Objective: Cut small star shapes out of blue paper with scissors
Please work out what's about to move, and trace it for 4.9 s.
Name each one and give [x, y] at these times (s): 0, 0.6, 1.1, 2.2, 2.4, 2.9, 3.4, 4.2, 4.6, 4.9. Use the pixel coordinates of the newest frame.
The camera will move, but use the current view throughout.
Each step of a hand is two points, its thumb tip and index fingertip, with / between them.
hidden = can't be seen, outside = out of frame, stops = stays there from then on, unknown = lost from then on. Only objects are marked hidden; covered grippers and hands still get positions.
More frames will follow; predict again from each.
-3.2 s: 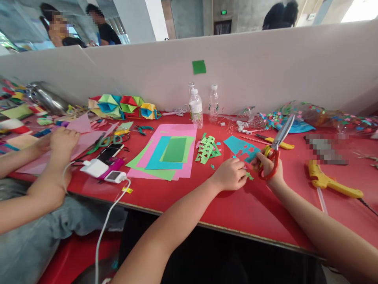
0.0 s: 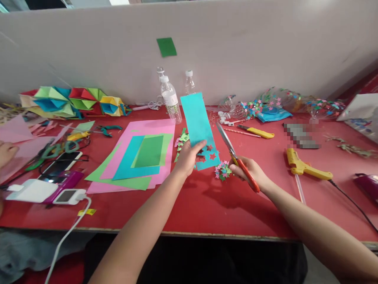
red-handled scissors: [236, 159] [231, 168] [231, 169] [232, 169] [232, 170] [230, 169] [230, 172] [230, 170] [230, 170] [231, 167]
blue paper strip: [199, 130] [194, 129] [195, 131] [198, 133] [199, 133] [193, 129] [190, 132] [190, 138] [192, 138] [196, 129]
left hand: [208, 140]/[207, 142] [202, 146]/[201, 152] [202, 146]/[199, 153] [201, 149]/[197, 154] [201, 149]/[197, 155] [200, 145]/[201, 147] [203, 146]/[204, 154] [205, 146]/[205, 154] [204, 146]/[203, 153] [201, 144]/[198, 147]
right hand: [227, 168]/[236, 173] [222, 178]/[238, 181] [222, 179]/[238, 181] [223, 177]/[237, 184] [222, 178]/[237, 184] [220, 176]/[232, 185] [218, 177]/[229, 191] [218, 174]/[229, 187] [218, 174]/[233, 187] [219, 172]/[234, 184]

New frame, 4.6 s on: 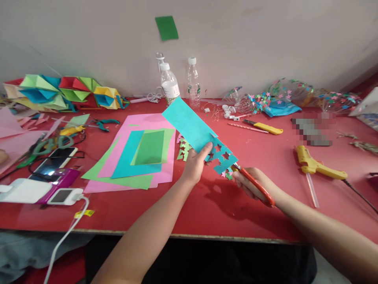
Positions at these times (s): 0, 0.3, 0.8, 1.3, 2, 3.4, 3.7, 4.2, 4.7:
blue paper strip: [197, 134] [202, 124] [211, 120] [213, 123] [189, 117] [201, 126] [205, 129] [206, 123] [209, 130]
left hand: [212, 143]/[210, 150] [208, 141]/[204, 144] [202, 138]/[200, 137] [202, 140]/[201, 140] [201, 136]/[197, 139] [204, 142]/[204, 143] [206, 145]/[205, 146] [190, 128]/[195, 139] [220, 155]/[219, 155]

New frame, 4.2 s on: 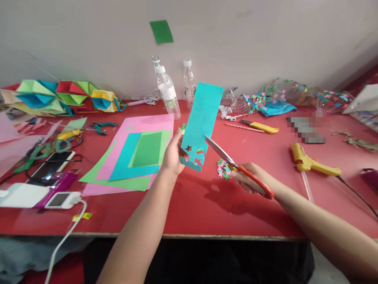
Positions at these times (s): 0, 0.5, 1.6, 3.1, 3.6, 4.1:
red-handled scissors: [237, 166] [239, 164] [238, 167] [245, 158] [250, 151] [258, 136]
blue paper strip: [201, 124] [205, 130] [202, 130] [228, 134] [220, 133] [240, 135]
blue paper offcut with star holes: hidden hidden hidden hidden [199, 152] [215, 164]
left hand: [186, 129]/[191, 139] [215, 155]/[214, 155] [198, 145]/[193, 126] [218, 144]/[225, 127] [204, 147]/[213, 131] [218, 159]/[231, 138]
right hand: [226, 175]/[240, 183] [227, 171]/[240, 181] [229, 177]/[247, 182] [237, 164]/[252, 173] [240, 155]/[252, 166] [247, 139]/[243, 154]

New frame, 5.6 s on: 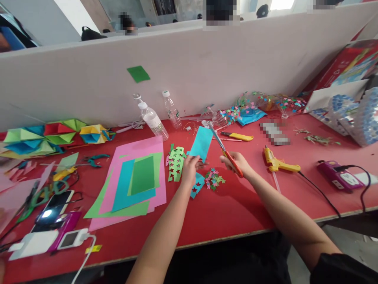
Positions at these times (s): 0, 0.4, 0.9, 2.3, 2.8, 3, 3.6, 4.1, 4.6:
red-handled scissors: [226, 153] [221, 166] [219, 166] [220, 167] [219, 167] [216, 168] [214, 168] [221, 161] [223, 163]
blue paper strip: [201, 144] [192, 142] [195, 144] [207, 151] [206, 151] [206, 152] [207, 154] [201, 148] [196, 145]
left hand: [202, 155]/[200, 157] [191, 153]/[190, 156] [192, 155]/[191, 160] [197, 159]/[197, 163] [197, 157]/[193, 164] unknown
right hand: [219, 159]/[227, 164] [213, 174]/[227, 177] [211, 172]/[227, 176] [215, 173]/[227, 178] [213, 173]/[226, 179] [210, 173]/[222, 183] [207, 172]/[221, 184] [215, 164]/[225, 174] [216, 169]/[230, 174]

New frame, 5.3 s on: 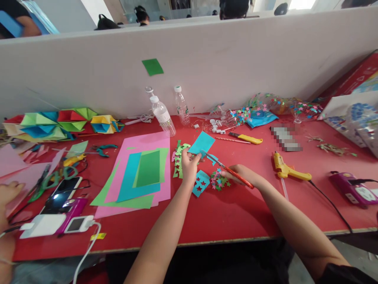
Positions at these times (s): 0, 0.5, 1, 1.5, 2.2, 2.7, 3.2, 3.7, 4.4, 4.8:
red-handled scissors: [228, 169] [228, 168] [227, 169] [226, 169] [221, 171] [221, 171] [221, 172] [220, 171] [228, 161] [240, 151]
blue paper strip: [202, 145] [203, 146] [205, 146] [207, 148] [206, 152] [205, 154] [205, 154] [205, 154] [201, 152] [224, 158]
left hand: [201, 153]/[193, 147] [202, 154]/[196, 148] [201, 153]/[195, 149] [204, 155]/[197, 150] [202, 156]/[198, 156] [206, 156]/[202, 156] [208, 154]/[204, 158] [208, 154]/[207, 157] [199, 152]/[198, 154] [215, 159]/[212, 155]
right hand: [219, 174]/[233, 180] [221, 173]/[235, 180] [220, 173]/[235, 180] [218, 174]/[233, 181] [215, 175]/[227, 184] [215, 172]/[224, 186] [212, 173]/[222, 188] [212, 173]/[222, 187] [219, 167]/[228, 174] [229, 159]/[235, 164]

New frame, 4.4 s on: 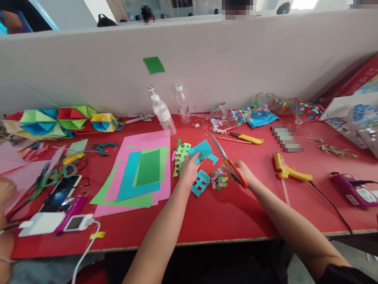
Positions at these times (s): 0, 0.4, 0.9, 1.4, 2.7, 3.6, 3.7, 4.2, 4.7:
red-handled scissors: [228, 161] [240, 151] [234, 155] [226, 167] [225, 168] [226, 169] [226, 169] [221, 168] [228, 161]
blue paper strip: [201, 151] [224, 158] [214, 156] [191, 144] [203, 148] [205, 152] [205, 152] [205, 151] [212, 156]
left hand: [200, 151]/[198, 153] [215, 159]/[212, 155] [212, 157]/[210, 159] [194, 150]/[193, 150] [203, 152]/[201, 156] [201, 152]/[200, 158] [201, 152]/[200, 159] [203, 152]/[200, 160] [211, 154]/[209, 160]
right hand: [219, 167]/[228, 174] [229, 159]/[235, 164] [224, 162]/[230, 168] [219, 175]/[234, 178] [217, 173]/[232, 180] [219, 174]/[234, 180] [219, 174]/[233, 180] [213, 171]/[225, 184] [221, 161]/[227, 174]

